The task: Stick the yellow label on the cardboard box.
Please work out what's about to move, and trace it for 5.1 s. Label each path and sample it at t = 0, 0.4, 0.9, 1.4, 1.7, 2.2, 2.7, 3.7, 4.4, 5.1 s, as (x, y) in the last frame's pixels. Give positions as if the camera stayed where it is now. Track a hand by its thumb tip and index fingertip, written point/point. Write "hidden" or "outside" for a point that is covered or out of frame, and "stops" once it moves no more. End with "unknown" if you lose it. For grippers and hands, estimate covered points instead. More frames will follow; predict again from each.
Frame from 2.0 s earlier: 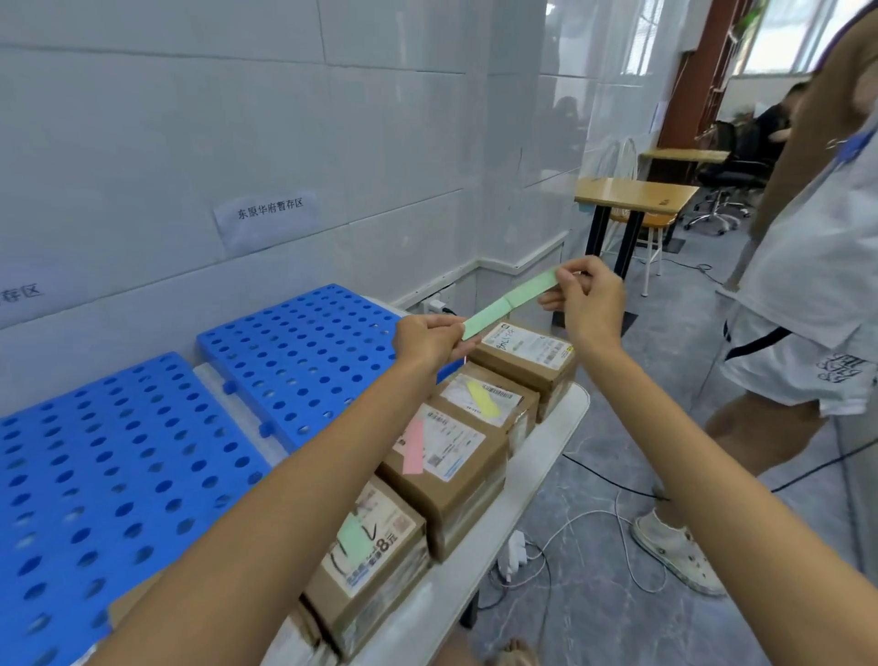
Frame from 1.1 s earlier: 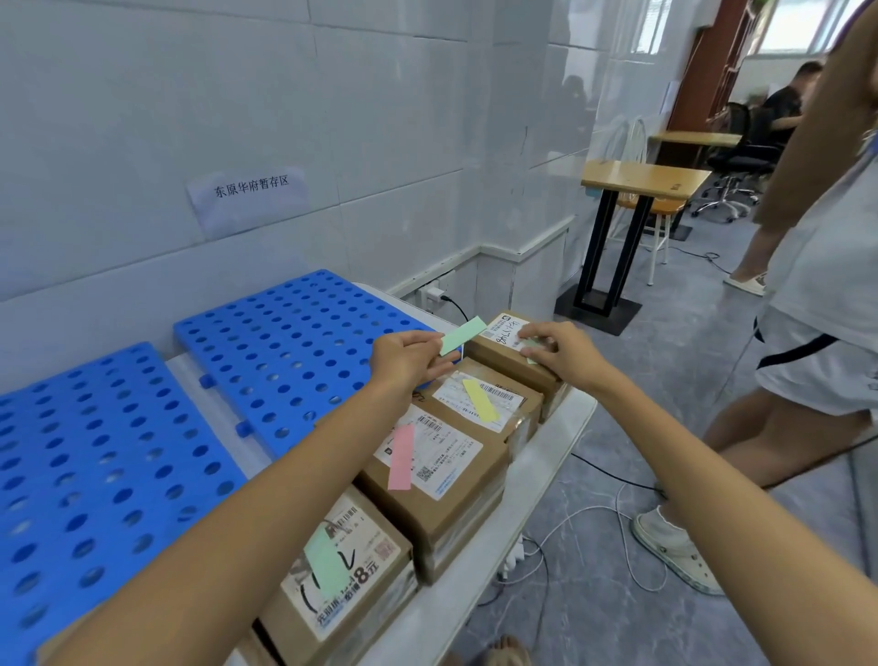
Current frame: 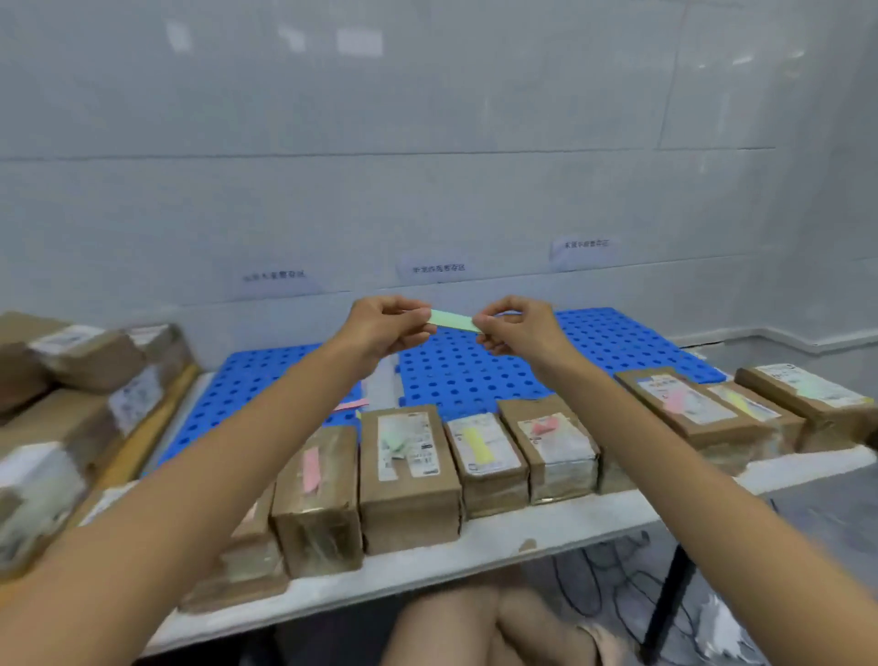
pad of green labels: (454, 321) (299, 378) (287, 416) (276, 420) (276, 420) (276, 420) (276, 420) hidden hidden hidden
cardboard box with purple-printed tape: (52, 460) (52, 460) (52, 460) (52, 460) outside outside (125, 386) (280, 431) stops
pad of yellow labels: hidden (353, 419) (353, 419) (353, 419) (353, 419) (353, 419) (353, 419) (353, 419) (344, 373) (213, 317)
left hand: (426, 317)/(429, 314) (276, 386)/(275, 383) (246, 418)/(257, 420) outside outside outside (99, 360)/(109, 364) (221, 354)/(240, 359) (227, 363)/(245, 364) (236, 327)/(233, 309)
right hand: (477, 322)/(482, 323) (334, 372)/(335, 373) (319, 396)/(313, 402) (64, 444)/(69, 443) outside (9, 489)/(10, 475) (181, 313)/(178, 321) (359, 388)/(362, 393) (349, 371)/(349, 378) (238, 320)/(243, 315)

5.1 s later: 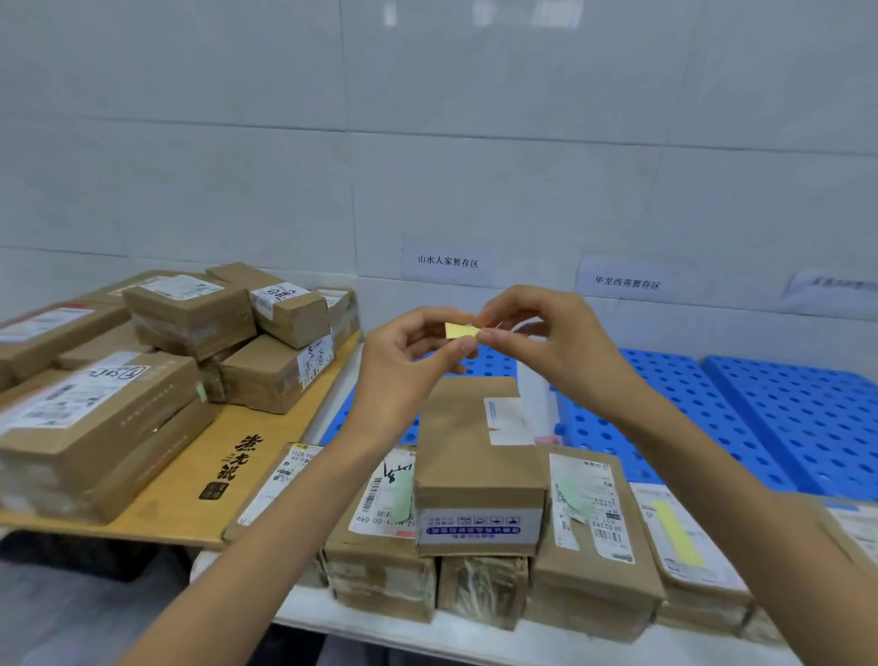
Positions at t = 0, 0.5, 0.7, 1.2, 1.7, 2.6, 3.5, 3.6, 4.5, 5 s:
pad of yellow labels: (462, 331) (463, 345) (461, 342) (454, 340) (465, 333) (485, 330) (485, 345) (488, 346) (493, 368) (502, 375)
left hand: (472, 341)/(471, 320) (470, 354)/(465, 320) (471, 355)/(463, 320) (466, 352)/(455, 320) (456, 357)/(454, 330) (498, 358)/(511, 339) (498, 351)/(490, 311) (503, 352)/(492, 312) (495, 371)/(483, 334) (501, 368)/(482, 340)
right hand: (476, 334)/(480, 329) (475, 360)/(481, 351) (477, 356)/(481, 350) (465, 354)/(470, 349) (480, 340)/(476, 313) (473, 347)/(479, 322) (469, 367)/(492, 358) (483, 364)/(493, 360) (496, 357)/(494, 337) (487, 352)/(509, 341)

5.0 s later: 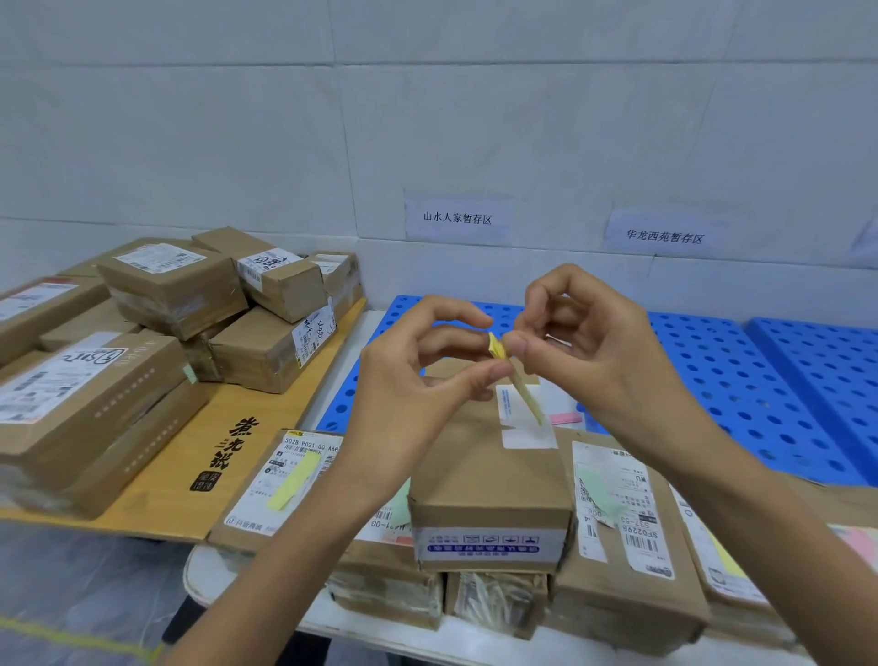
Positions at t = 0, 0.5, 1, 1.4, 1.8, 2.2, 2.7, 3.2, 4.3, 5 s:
pad of yellow labels: (517, 379) (522, 393) (523, 392) (532, 381) (530, 381) (517, 360) (419, 338) (457, 388) (456, 416) (430, 448)
yellow label strip: hidden hidden hidden hidden hidden hidden (588, 296) (510, 412) (508, 419) (522, 413)
left hand: (516, 364)/(490, 327) (524, 379)/(494, 328) (525, 377)/(498, 331) (524, 367)/(510, 337) (525, 368)/(514, 331) (511, 335)/(516, 321) (376, 317)/(402, 325) (415, 350)/(427, 370) (418, 357)/(429, 378) (378, 400)/(400, 410)
right hand: (497, 344)/(526, 329) (508, 361)/(520, 364) (513, 359)/(516, 367) (521, 349)/(530, 357) (516, 347)/(524, 357) (507, 340)/(513, 344) (617, 287)/(624, 294) (507, 442)/(508, 426) (533, 453)/(512, 438) (511, 456)/(533, 369)

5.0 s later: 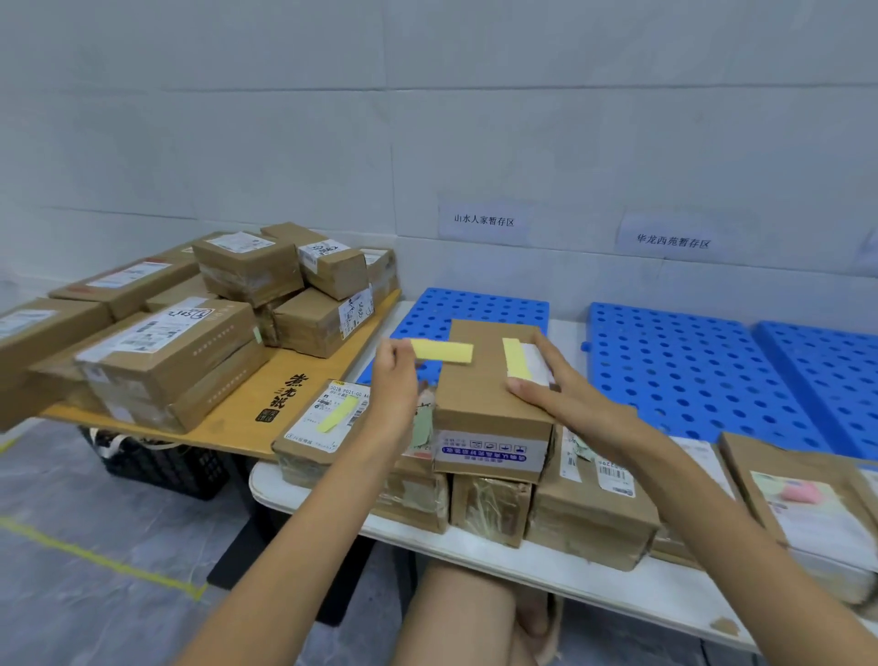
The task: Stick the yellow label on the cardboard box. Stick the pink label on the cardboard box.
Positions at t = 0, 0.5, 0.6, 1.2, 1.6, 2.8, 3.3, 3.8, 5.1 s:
cardboard box with purple-printed tape: (492, 400) (312, 315) (280, 331) (258, 376) stops
pad of yellow labels: (439, 352) (265, 269) (232, 281) (229, 301) (404, 340) (395, 363) (395, 363) hidden hidden
yellow label strip: (516, 358) (343, 279) (311, 298) (277, 351) stops
large cardboard box with white tape: (173, 361) (173, 361) (173, 361) (173, 361) (173, 361) (177, 359) (232, 226) (475, 364) (461, 373)
left hand: (406, 342)/(421, 350) (246, 257)/(264, 266) (211, 267)/(231, 279) (220, 293)/(229, 300) (401, 336)/(399, 336) (113, 342)/(79, 329) (136, 213)/(129, 183) (395, 307)/(405, 290) (408, 315)/(417, 322)
right hand: (500, 378)/(527, 326) (319, 298)/(336, 262) (277, 313)/(303, 283) (294, 331)/(304, 313) (449, 320)/(438, 323) (148, 337)/(160, 322) (255, 225)/(227, 191) (511, 301)/(499, 298) (551, 394)/(559, 390)

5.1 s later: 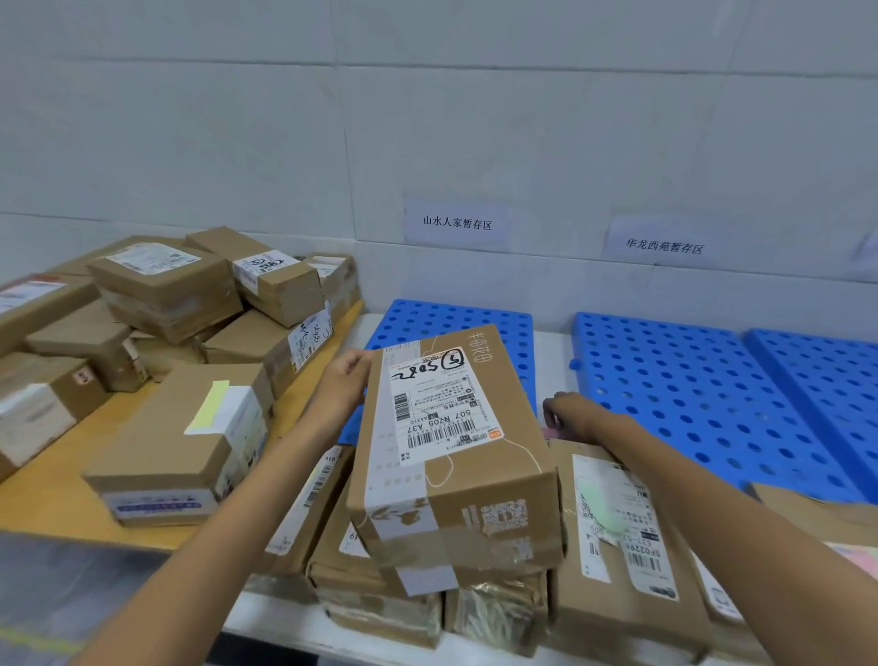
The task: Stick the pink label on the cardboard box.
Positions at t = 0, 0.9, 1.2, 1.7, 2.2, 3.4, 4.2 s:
pad of pink labels: (551, 433) (536, 308) (432, 282) (378, 307) (346, 323) (370, 318) (401, 315)
left hand: (377, 354)/(388, 362) (360, 293)/(372, 279) (442, 292)/(439, 264) (382, 313)/(392, 284) (384, 332)/(385, 309) (377, 335)/(381, 295) (397, 323)/(395, 287)
right hand: (546, 430)/(556, 427) (527, 313)/(531, 308) (428, 301)/(436, 276) (382, 331)/(391, 307) (355, 331)/(374, 321) (406, 303)/(406, 306) (382, 331)/(405, 317)

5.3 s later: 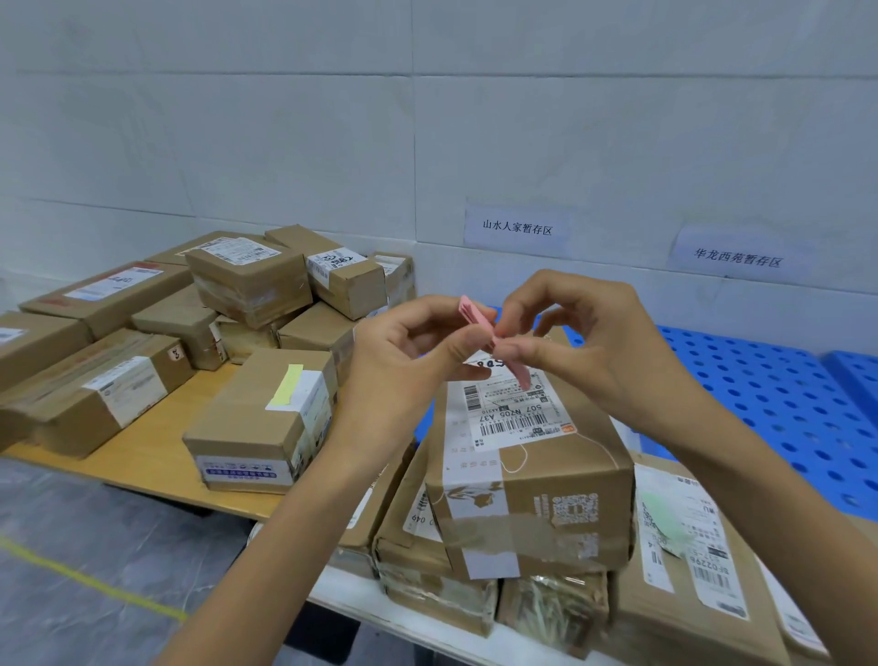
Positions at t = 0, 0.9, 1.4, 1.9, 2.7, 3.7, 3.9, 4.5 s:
pad of pink labels: (494, 341) (509, 350) (524, 362) (522, 365) (525, 369) (512, 334) (510, 349) (433, 344)
left hand: (484, 332)/(489, 317) (520, 350)/(512, 331) (529, 359)/(524, 334) (528, 359)/(527, 338) (527, 360)/(531, 340) (516, 335)/(544, 340) (506, 339)/(533, 342) (398, 347)/(421, 341)
right hand: (491, 348)/(500, 336) (508, 336)/(517, 333) (516, 344)/(530, 343) (516, 347)/(524, 346) (519, 343)/(521, 349) (503, 342)/(519, 346) (504, 334)/(517, 343) (530, 333)/(537, 337)

